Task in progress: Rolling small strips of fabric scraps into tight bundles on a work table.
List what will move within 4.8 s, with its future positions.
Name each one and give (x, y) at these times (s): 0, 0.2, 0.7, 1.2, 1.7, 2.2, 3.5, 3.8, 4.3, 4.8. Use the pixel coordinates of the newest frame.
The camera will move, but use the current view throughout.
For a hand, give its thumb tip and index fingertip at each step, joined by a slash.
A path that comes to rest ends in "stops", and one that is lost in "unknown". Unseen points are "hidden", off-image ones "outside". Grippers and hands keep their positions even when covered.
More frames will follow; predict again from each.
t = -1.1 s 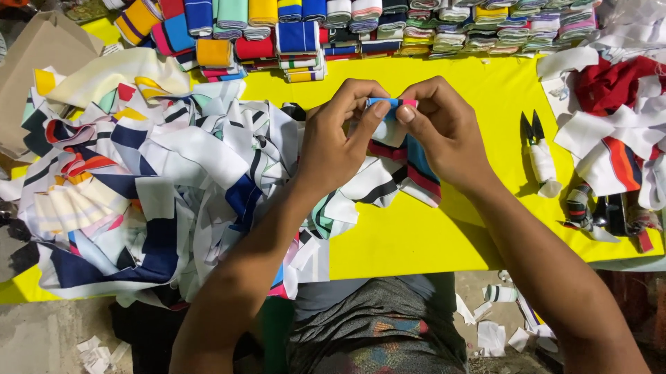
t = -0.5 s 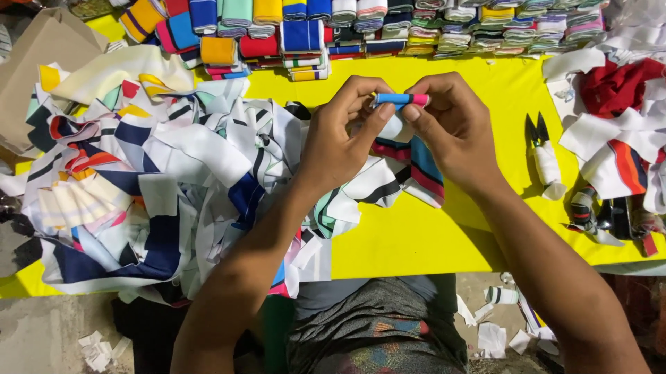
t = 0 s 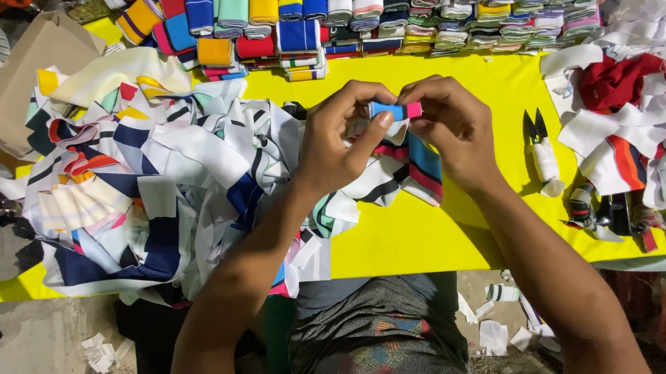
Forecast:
left hand: (387, 119)/(393, 97) (391, 121)/(397, 94) (387, 114)/(392, 100) (384, 108)/(390, 93) (362, 111)/(385, 103) (389, 115)/(388, 88) (369, 109)/(380, 94) (379, 116)/(376, 104) (395, 126)/(385, 91) (382, 119)/(382, 104)
right hand: (414, 117)/(406, 93) (407, 106)/(398, 80) (402, 108)/(396, 98) (400, 111)/(398, 93) (412, 117)/(402, 103) (405, 106)/(396, 93) (415, 105)/(405, 92) (413, 105)/(400, 83) (402, 113)/(394, 101) (405, 112)/(394, 102)

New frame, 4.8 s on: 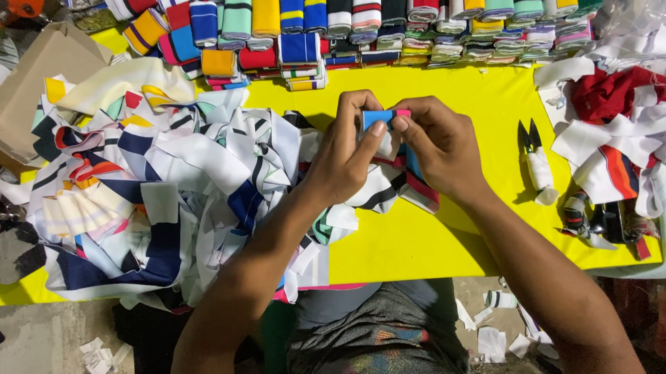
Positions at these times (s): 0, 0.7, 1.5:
left hand: (380, 127)/(380, 112) (381, 117)/(383, 99) (383, 123)/(385, 98)
right hand: (402, 120)/(392, 110) (401, 117)/(399, 99) (398, 114)/(396, 97)

